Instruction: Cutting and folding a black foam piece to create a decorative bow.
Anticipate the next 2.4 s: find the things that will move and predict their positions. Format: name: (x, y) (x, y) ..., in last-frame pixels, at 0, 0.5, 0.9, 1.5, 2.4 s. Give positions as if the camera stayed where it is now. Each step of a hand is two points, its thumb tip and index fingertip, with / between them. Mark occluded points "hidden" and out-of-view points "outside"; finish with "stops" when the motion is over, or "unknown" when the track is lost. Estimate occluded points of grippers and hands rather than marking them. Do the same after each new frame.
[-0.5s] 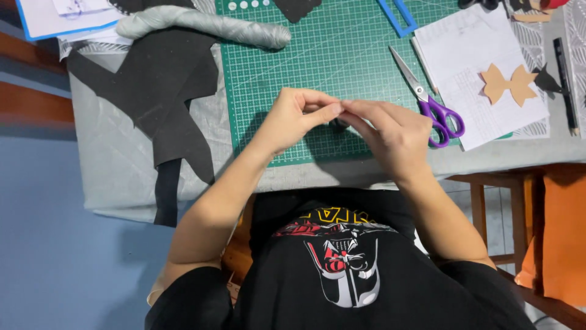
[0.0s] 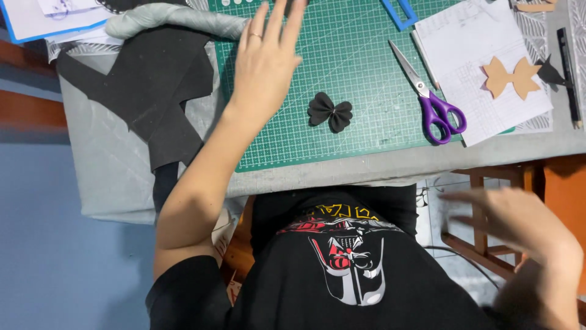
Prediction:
black foam bow: (330, 112) (333, 114) (339, 86) (340, 60) (344, 72)
left hand: (299, 55)/outside (318, 130)/(333, 99) (332, 90)/(340, 58) (335, 65)/(338, 51) (340, 71)/(342, 70)
right hand: (462, 222)/(449, 196) (412, 164)/(408, 144) (346, 100)/(351, 57) (348, 75)/(355, 44) (353, 80)/(360, 71)

